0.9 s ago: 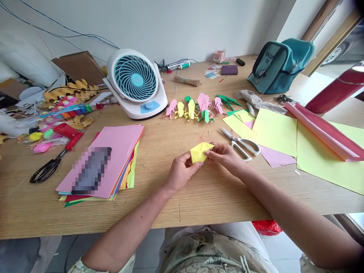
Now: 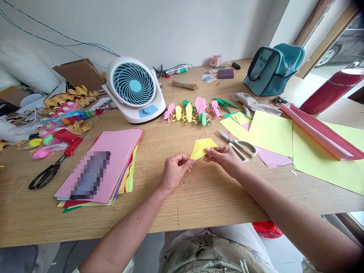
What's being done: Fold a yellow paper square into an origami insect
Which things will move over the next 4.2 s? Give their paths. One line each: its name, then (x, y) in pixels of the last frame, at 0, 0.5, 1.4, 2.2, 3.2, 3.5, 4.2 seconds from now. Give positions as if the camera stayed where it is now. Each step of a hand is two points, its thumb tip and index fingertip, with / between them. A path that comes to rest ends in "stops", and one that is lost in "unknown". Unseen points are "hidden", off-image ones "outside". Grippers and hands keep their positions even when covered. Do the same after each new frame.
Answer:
folded yellow origami paper: (202, 148) (202, 147) (199, 160) (201, 163) (201, 161) (199, 160) (201, 157)
left hand: (196, 160)/(190, 166) (196, 161)/(192, 168) (188, 164)/(201, 156) (194, 167)/(192, 166) (191, 162)/(192, 164) (198, 167)/(193, 160) (197, 167)/(195, 157)
right hand: (205, 150)/(204, 157) (205, 148)/(208, 156) (203, 157)/(209, 165) (203, 156)/(208, 166) (205, 154)/(210, 163) (204, 155)/(206, 163) (206, 155)/(206, 160)

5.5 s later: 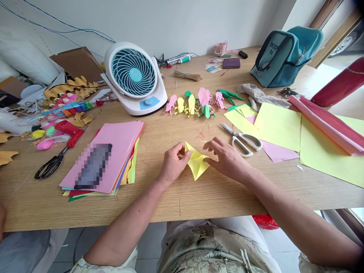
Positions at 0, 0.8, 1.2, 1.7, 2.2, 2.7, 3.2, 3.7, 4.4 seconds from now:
folded yellow origami paper: (196, 162) (192, 164) (194, 162) (194, 164) (199, 163) (200, 163) (204, 165) (203, 167) (198, 171)
left hand: (192, 151)/(189, 155) (192, 154)/(190, 155) (193, 162)/(193, 155) (192, 171)/(190, 160) (192, 173)/(194, 163) (193, 173)/(197, 166) (195, 173)/(203, 166) (196, 175)/(203, 168) (189, 171)/(192, 165)
right hand: (207, 158)/(204, 152) (199, 168)/(200, 166) (200, 160)/(198, 158) (201, 161)/(201, 161) (201, 157)/(210, 161) (202, 159)/(208, 160) (203, 155)/(201, 155) (200, 162)/(195, 156) (198, 165)/(195, 161)

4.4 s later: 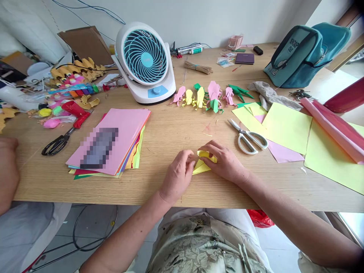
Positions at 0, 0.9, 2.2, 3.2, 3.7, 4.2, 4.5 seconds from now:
left hand: (193, 162)/(196, 156) (194, 159)/(200, 160) (205, 160)/(201, 161) (199, 162)/(194, 163) (197, 159)/(194, 158) stops
right hand: (202, 157)/(199, 153) (210, 176)/(206, 175) (210, 181)/(205, 180) (211, 181)/(205, 179) stops

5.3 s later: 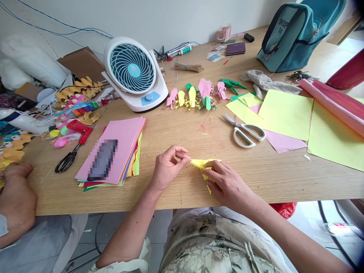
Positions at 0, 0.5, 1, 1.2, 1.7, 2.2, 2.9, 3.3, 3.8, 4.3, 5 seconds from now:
folded yellow origami paper: (202, 164) (205, 169) (207, 169) (207, 169) (208, 173) (208, 174) (213, 172) (203, 139) (205, 149) (203, 148) (211, 146)
left hand: (190, 158)/(186, 153) (198, 171)/(198, 169) (208, 185)/(210, 184) (209, 188)/(213, 188) (210, 192)/(210, 191) (200, 186)/(208, 184) (208, 165)/(210, 166) (199, 135)/(196, 140) (201, 139)/(206, 138) (197, 136)/(199, 139) (206, 147)/(207, 141)
right hand: (209, 180)/(200, 177) (209, 179)/(204, 180) (211, 174)/(208, 177) (214, 173)/(210, 177) (215, 172)/(205, 172) (214, 174)/(203, 172) (222, 161)/(216, 161) (203, 161)/(200, 135) (205, 158)/(206, 159) (205, 158)/(200, 158) (209, 156)/(209, 158)

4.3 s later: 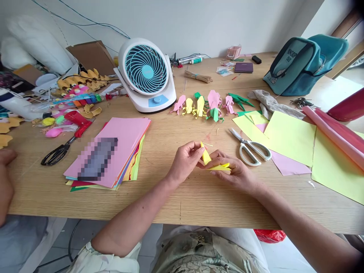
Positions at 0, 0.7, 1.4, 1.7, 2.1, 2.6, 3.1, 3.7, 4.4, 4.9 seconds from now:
folded yellow origami paper: (210, 162) (219, 160) (213, 162) stops
left hand: (207, 148)/(207, 151) (217, 161)/(215, 154) (211, 156)/(213, 157) (210, 153)/(210, 159) (212, 156)/(212, 158) (211, 156)/(211, 159) (210, 156)/(212, 157) (211, 158)/(212, 160) (211, 157)/(211, 161) (209, 156)/(207, 163)
right hand: (212, 173)/(206, 171) (215, 170)/(216, 172) (213, 171)/(211, 171) (211, 169)/(213, 172) (211, 168)/(217, 169) (214, 164)/(216, 163) stops

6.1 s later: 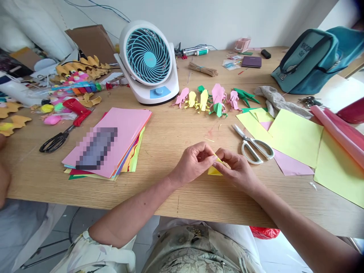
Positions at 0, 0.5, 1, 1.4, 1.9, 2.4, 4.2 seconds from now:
folded yellow origami paper: (216, 165) (209, 153) (212, 156) (213, 156) (217, 155) (219, 153) (213, 159)
left hand: (218, 157)/(212, 161) (208, 144)/(206, 154) (210, 154)/(205, 160) (212, 153)/(206, 162) (210, 154)/(209, 162) (213, 156)/(207, 161) (132, 262)/outside
right hand: (212, 165)/(216, 168) (208, 145)/(212, 150) (209, 147)/(212, 151) (211, 150)/(214, 156) (218, 140)/(224, 147) (222, 138)/(228, 145) (214, 155)/(217, 156)

